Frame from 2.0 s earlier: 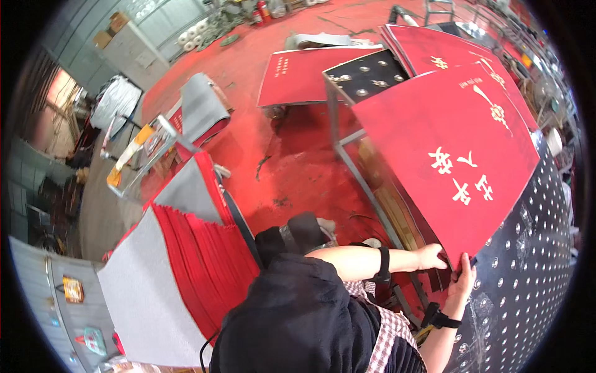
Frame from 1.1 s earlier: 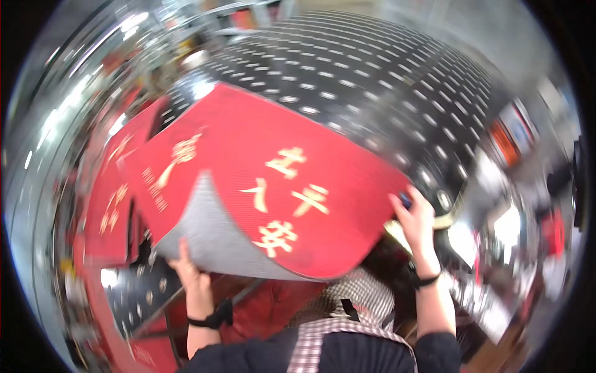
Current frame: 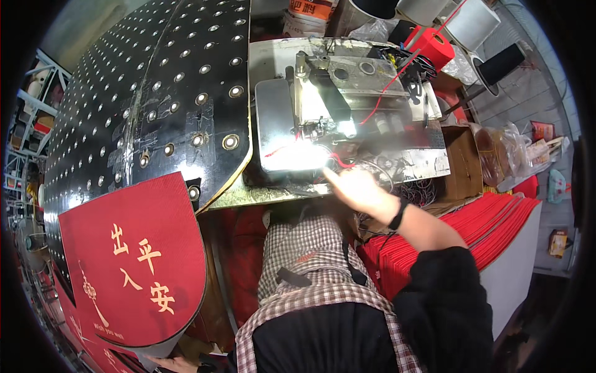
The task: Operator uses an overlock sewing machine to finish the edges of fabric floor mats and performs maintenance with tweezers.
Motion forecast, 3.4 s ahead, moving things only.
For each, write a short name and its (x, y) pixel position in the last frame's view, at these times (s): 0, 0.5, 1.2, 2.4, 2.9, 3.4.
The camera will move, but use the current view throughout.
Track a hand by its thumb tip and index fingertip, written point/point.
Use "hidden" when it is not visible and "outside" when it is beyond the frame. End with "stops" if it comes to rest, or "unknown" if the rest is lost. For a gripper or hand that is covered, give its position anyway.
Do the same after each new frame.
red floor mat with gold lettering: (121, 275) (122, 263) (194, 309) (184, 222) (179, 167) (187, 125)
small blue lighter: (354, 186) (402, 164) (318, 189) (328, 233) (325, 214) (323, 187)
left hand: (162, 349)/(143, 348) (149, 351)/(144, 343) outside/(188, 366) (157, 304)/(155, 290) (135, 255)/(137, 243) (128, 200)/(130, 191)
right hand: (341, 185)/(332, 171) (409, 174)/(405, 164) (298, 200)/(294, 176) (304, 250)/(302, 211) (301, 232)/(303, 187) (301, 200)/(302, 166)

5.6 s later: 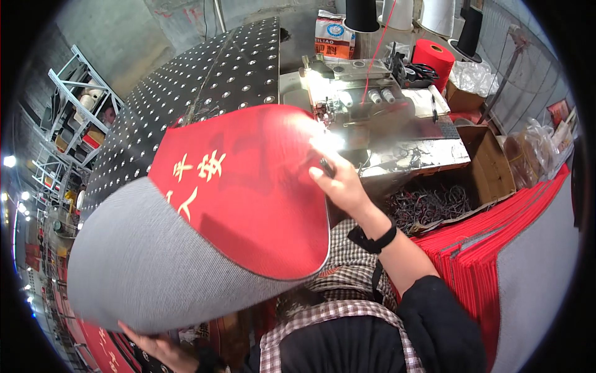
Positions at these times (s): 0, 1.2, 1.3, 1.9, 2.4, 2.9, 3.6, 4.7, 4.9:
red floor mat with gold lettering: (205, 219) (203, 226) (208, 224) (226, 202) (229, 172) (230, 142) (239, 103) (218, 90) (187, 163)
small blue lighter: (327, 167) (346, 235) (345, 234) (339, 180) (345, 195) (343, 184) (341, 166) (296, 191) (252, 275)
left hand: (156, 342)/(122, 317) (166, 336)/(158, 314) (168, 342)/(155, 323) (153, 343)/(151, 322) (160, 307)/(154, 287) (140, 248)/(153, 232) unknown
right hand: (315, 173)/(315, 143) (329, 256)/(315, 231) (329, 256)/(316, 231) (322, 197)/(318, 167) (326, 213)/(322, 177) (324, 202)/(322, 165) (322, 180)/(322, 151) (282, 195)/(273, 167) (248, 270)/(226, 243)

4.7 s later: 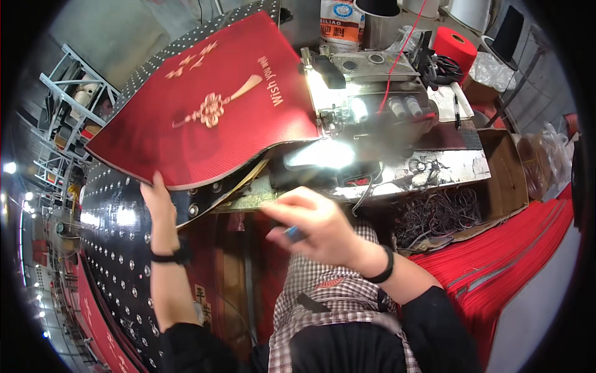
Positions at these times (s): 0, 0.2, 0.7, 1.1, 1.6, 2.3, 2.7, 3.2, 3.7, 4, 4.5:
red floor mat with gold lettering: (207, 89) (169, 194) (181, 258) (188, 279) (189, 284) (200, 233) (204, 194) (208, 144) (218, 112) (215, 100) (171, 187)
small blue lighter: (293, 233) (246, 324) (344, 184) (336, 201) (344, 208) (352, 203) (355, 211) (355, 194) (354, 177) (331, 189) (245, 256)
left hand: (157, 172)/(154, 165) (208, 270)/(188, 257) (161, 343)/(145, 334) (164, 367)/(153, 353) (174, 368)/(166, 352) (184, 323)/(175, 310) (162, 274)/(166, 265) (153, 215)/(155, 208) (162, 167)/(162, 161) (168, 149)/(165, 145) (237, 321)/(172, 306)
right hand: (276, 236)/(265, 205) (241, 317)/(216, 296) (321, 190)/(322, 154) (315, 213)/(315, 174) (323, 220)/(322, 183) (330, 215)/(331, 177) (329, 229)/(332, 181) (329, 213)/(333, 166) (335, 176)/(331, 162) (328, 193)/(321, 163) (231, 268)/(220, 241)

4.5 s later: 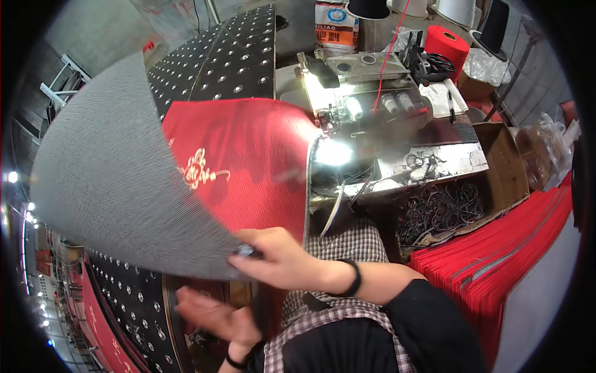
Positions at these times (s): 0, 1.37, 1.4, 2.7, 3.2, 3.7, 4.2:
red floor mat with gold lettering: (177, 186) (211, 223) (211, 223) (238, 187) (237, 155) (236, 128) (236, 122)
small blue lighter: (248, 251) (347, 171) (346, 168) (345, 186) (352, 218) (346, 192) (336, 198)
left hand: (241, 316)/(178, 303) (169, 355)/(161, 333) (165, 352)/(162, 327) (170, 337)/(174, 316) (166, 290)/(169, 274) (181, 249)/(168, 238) (162, 217)/(165, 211)
right hand: (235, 263)/(224, 237) (331, 178)/(327, 155) (331, 174)/(326, 153) (325, 204)/(318, 174) (328, 233)/(328, 194) (323, 206)/(322, 172) (313, 211)/(313, 175)

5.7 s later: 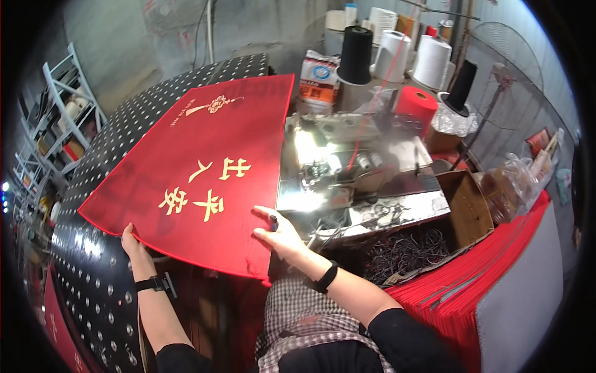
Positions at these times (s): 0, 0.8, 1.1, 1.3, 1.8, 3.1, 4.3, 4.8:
red floor mat with gold lettering: (210, 154) (154, 207) (153, 212) (157, 210) (155, 209) (151, 210) stops
small blue lighter: (273, 223) (417, 200) (405, 201) hidden hidden (414, 210) stops
red thread snips: hidden hidden hidden hidden hidden (227, 187) (241, 229) (393, 204)
left hand: (129, 222)/(133, 218) (97, 297)/(99, 289) (86, 304)/(88, 298) (73, 297)/(62, 291) (210, 272)/(202, 231) (195, 250)/(194, 219) (195, 248)/(199, 222) (215, 274)/(215, 248)
right hand: (255, 231)/(255, 209) (413, 199)/(415, 195) (403, 203)/(408, 195) (411, 181)/(414, 171) (387, 187)/(389, 180) (226, 186)/(224, 195) (250, 238)/(244, 227) (393, 203)/(398, 194)

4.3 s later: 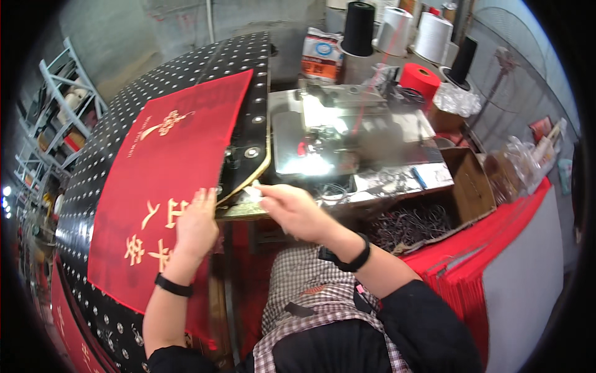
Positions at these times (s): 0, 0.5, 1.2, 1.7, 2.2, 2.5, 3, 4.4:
red thread snips: (253, 191) (399, 172) hidden hidden hidden (396, 178) stops
left hand: (206, 215)/(210, 189) (228, 238)/(228, 212) (260, 296)/(269, 268) (281, 284)/(289, 256) (284, 282)/(288, 256) (277, 283)/(284, 258) (293, 256)/(293, 232) (247, 183)/(247, 160)
right hand: (264, 198)/(256, 188) (399, 171)/(404, 163) (385, 133)/(383, 137) (380, 134)/(380, 137) (365, 121)/(362, 127) (426, 98)/(421, 100) (426, 164)/(423, 161) (309, 202)/(302, 180)

